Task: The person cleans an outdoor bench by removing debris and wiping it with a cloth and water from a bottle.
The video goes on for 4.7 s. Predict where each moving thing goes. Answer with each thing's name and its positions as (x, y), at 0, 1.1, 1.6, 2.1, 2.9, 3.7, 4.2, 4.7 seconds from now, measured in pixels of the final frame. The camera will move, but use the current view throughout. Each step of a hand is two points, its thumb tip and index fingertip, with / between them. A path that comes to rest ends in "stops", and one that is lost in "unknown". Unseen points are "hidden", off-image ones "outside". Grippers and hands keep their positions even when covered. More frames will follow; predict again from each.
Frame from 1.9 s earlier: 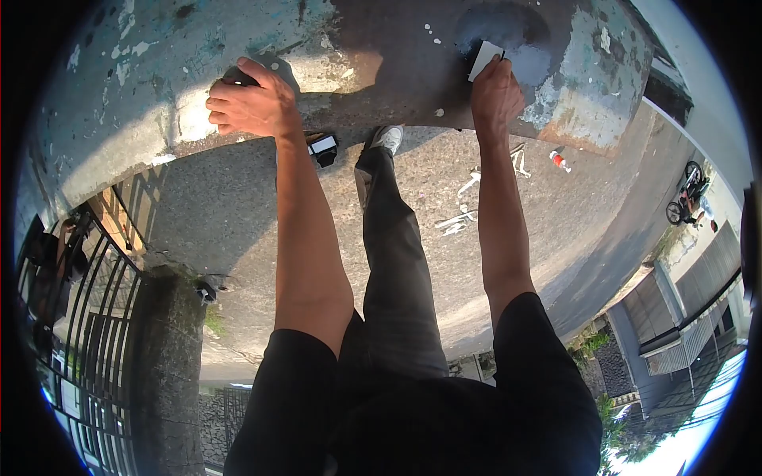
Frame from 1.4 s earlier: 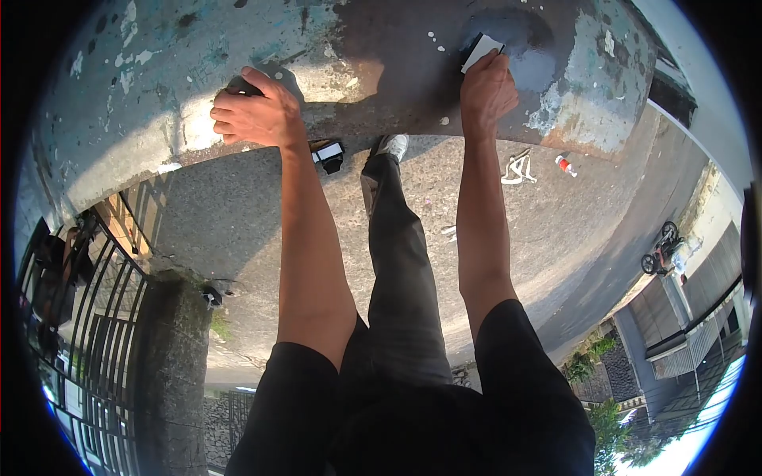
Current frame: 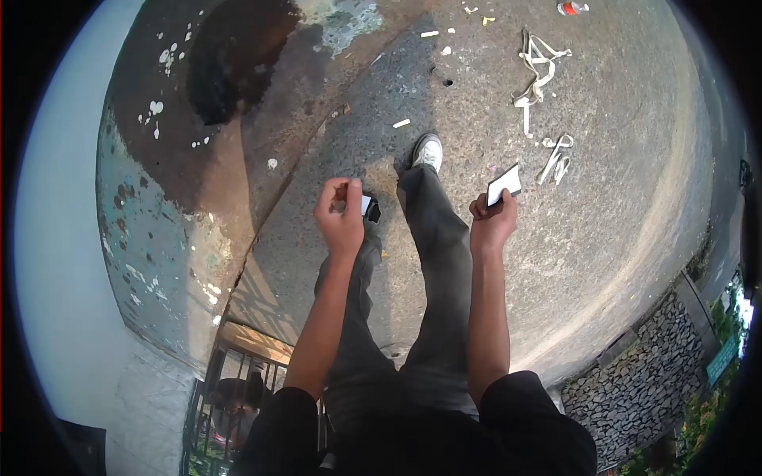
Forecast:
white pad with black edges: (504, 186) (538, 190) (422, 99) (199, 63) (181, 93) (176, 99) (190, 108) (205, 105)
curled black strip: hidden (447, 103) (242, 212) (166, 185) (178, 194) stops
left hand: (346, 179)/(345, 182) (436, 100)/(433, 97) (231, 191)/(226, 177) (153, 171)/(150, 173) (164, 187)/(164, 193) stops
right hand: (507, 190)/(503, 192) (544, 192)/(539, 191) (433, 95)/(426, 98) (198, 53)/(209, 44) (178, 86)/(180, 79) (171, 94)/(176, 86) (184, 99)/(184, 92) (202, 95)/(204, 88)

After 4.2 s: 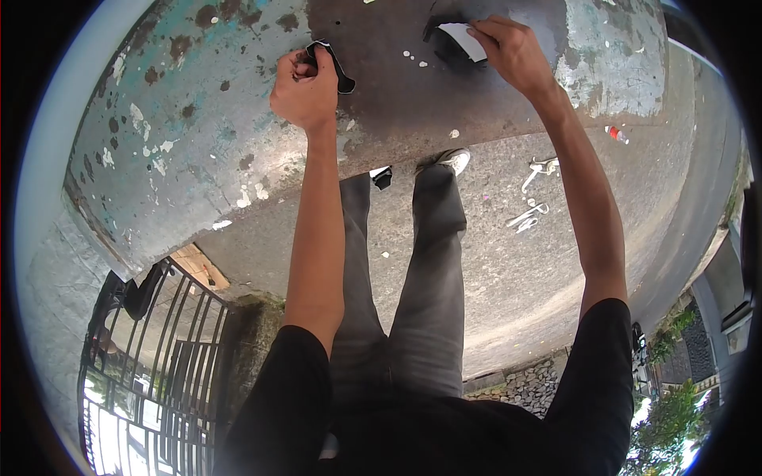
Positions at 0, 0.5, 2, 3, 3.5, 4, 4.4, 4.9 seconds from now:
white pad with black edges: (463, 40) (476, 55) (454, 27) (513, 160) (601, 254) (607, 305) (656, 293) (642, 231)
curled black strip: (336, 68) (336, 67) (343, 69) (315, 75) (358, 113) hidden hidden hidden
left hand: (320, 49)/(309, 57) (318, 49)/(311, 57) (321, 50)/(313, 62) (340, 56)/(331, 41) (464, 148)/(428, 124) (593, 188)/(588, 173) (648, 183)/(647, 174) (638, 155)/(640, 149)
right hand: (472, 31)/(473, 24) (488, 51)/(490, 46) (455, 22)/(464, 17) (532, 166)/(518, 161) (611, 262)/(609, 255) (613, 311)/(610, 306) (658, 296)/(656, 295) (645, 232)/(643, 231)

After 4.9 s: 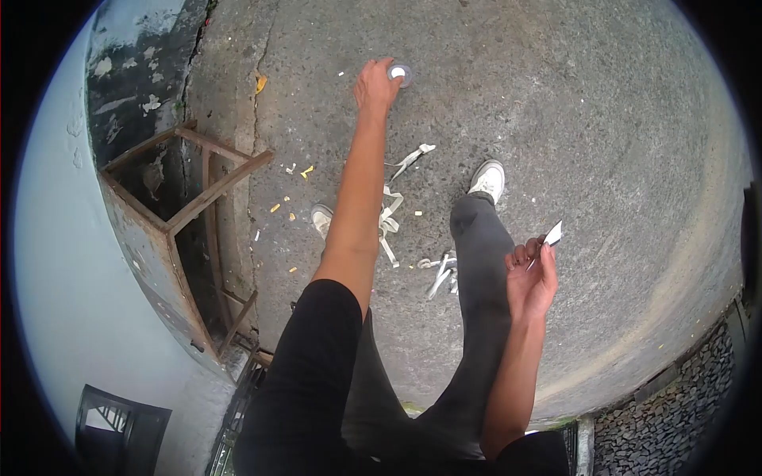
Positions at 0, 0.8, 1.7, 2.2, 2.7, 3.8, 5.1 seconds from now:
white pad with black edges: (554, 234) (489, 216) (161, 272) stops
clear plastic bottle with red label: (399, 76) (394, 86) (263, 328) (230, 362) (179, 354) (174, 330) (167, 315)
white bottle cap: (398, 74) (383, 95) (255, 351) (223, 381) (171, 373) (173, 353) hidden
left hand: (397, 79)/(387, 62) (388, 104)/(377, 92) (256, 347)/(253, 346) (224, 379)/(222, 377) (173, 374)/(171, 370) (170, 356)/(179, 358) (225, 368)/(233, 367)
right hand: (544, 244)/(539, 243) (486, 227)/(483, 225) (158, 290)/(160, 279) (156, 316)/(141, 304) (174, 365)/(164, 357) (174, 345)/(163, 343) (166, 327)/(161, 331)

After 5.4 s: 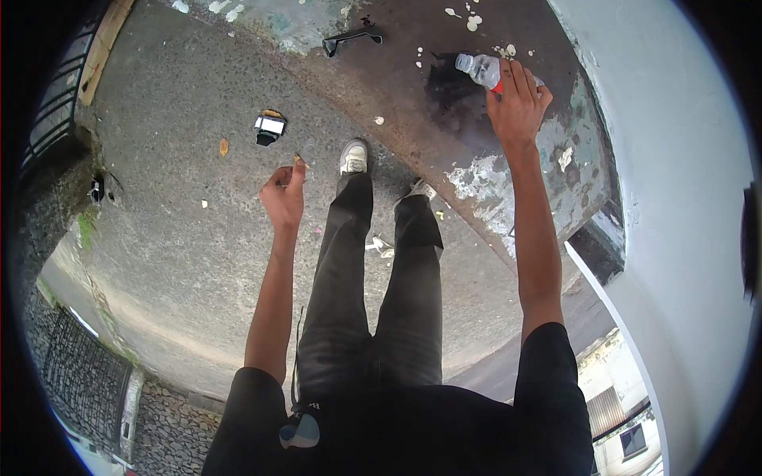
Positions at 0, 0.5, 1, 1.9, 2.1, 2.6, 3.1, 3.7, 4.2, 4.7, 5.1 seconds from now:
white pad with black edges: (523, 231) (523, 231) (523, 231) (523, 231) (523, 231) (523, 231) (523, 231) (511, 221) (503, 272) (430, 198) (430, 198)
curled black strip: (350, 37) (350, 37) (350, 37) (350, 37) (350, 37) (350, 37) (350, 37) (350, 37) (351, 38) (422, 147) (439, 180)
clear plastic bottle with red label: (489, 73) (501, 72) (494, 159) (536, 289) (559, 275) (588, 207) stops
white bottle cap: hidden hidden (457, 152) (582, 298) (602, 290) (606, 219) (602, 229) stops
left hand: (299, 161)/(298, 176) (303, 163)/(297, 168) (433, 159)/(428, 125) (558, 282)/(565, 272) (574, 273)/(589, 263) (415, 204)/(400, 180) (374, 121)/(359, 98) (343, 52)/(324, 27) (339, 46)/(327, 39) (405, 153)/(396, 151) (420, 193)/(415, 189)
right hand: (493, 87)/(504, 61) (492, 83)/(517, 63) (480, 173)/(520, 151) (531, 294)/(531, 261) (555, 279)/(558, 247) (583, 212)/(593, 211) (542, 243)/(551, 245) (520, 236)/(519, 236) (501, 288)/(496, 280) (439, 184)/(453, 174) (441, 188)/(449, 184)

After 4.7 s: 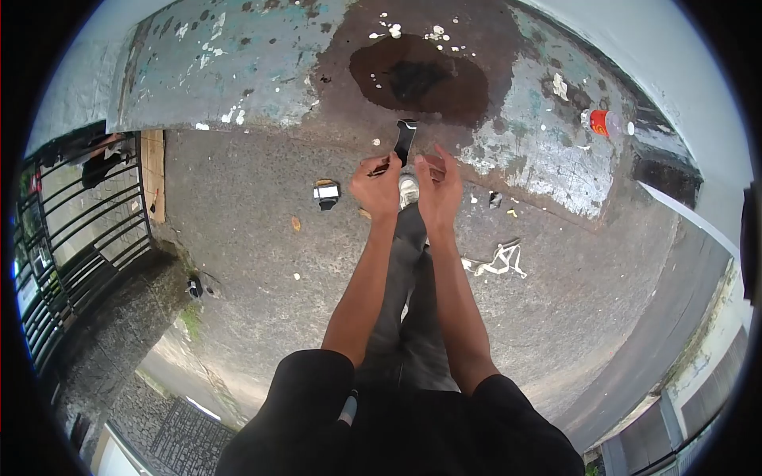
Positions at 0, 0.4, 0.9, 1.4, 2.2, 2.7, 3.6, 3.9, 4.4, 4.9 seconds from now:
curled black strip: (404, 142) (425, 158) (494, 91) (440, 86) (425, 73) (410, 81) (425, 87) (434, 85) (405, 74) (363, 185)
left hand: (390, 152)/(384, 154) (410, 174)/(404, 173) (277, 97)/(258, 107) (277, 96)/(253, 113) (278, 98)/(254, 112) (276, 96)/(254, 111) (274, 99)/(253, 113) (269, 108)/(247, 119) (319, 359)/(321, 362) (390, 383)/(406, 382)
right hand: (423, 160)/(438, 149) (426, 162)/(436, 157) (496, 93)/(498, 89) (443, 90)/(446, 86) (427, 75)/(429, 73) (415, 80)/(417, 78) (427, 90)/(430, 88) (435, 85)/(435, 82) (400, 74)/(405, 69) (361, 187)/(357, 176)

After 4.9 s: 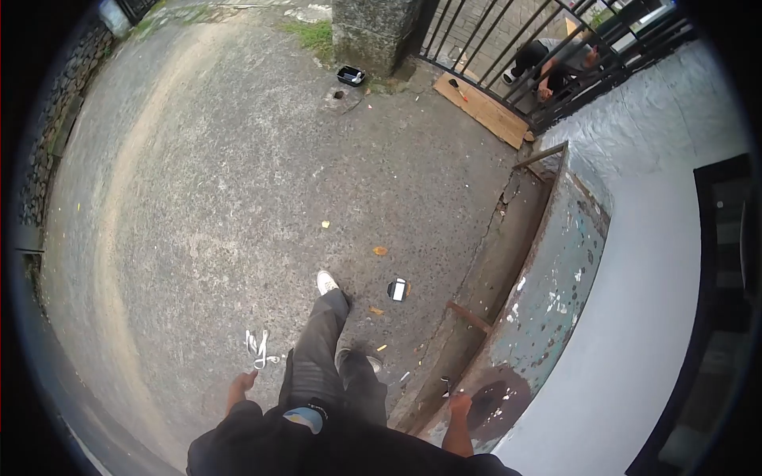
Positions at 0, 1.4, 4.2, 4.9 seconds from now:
left hand: (256, 367)/(247, 373) (177, 129)/(176, 139) outside outside
right hand: (453, 394)/(457, 391) (232, 18)/(237, 14) outside outside

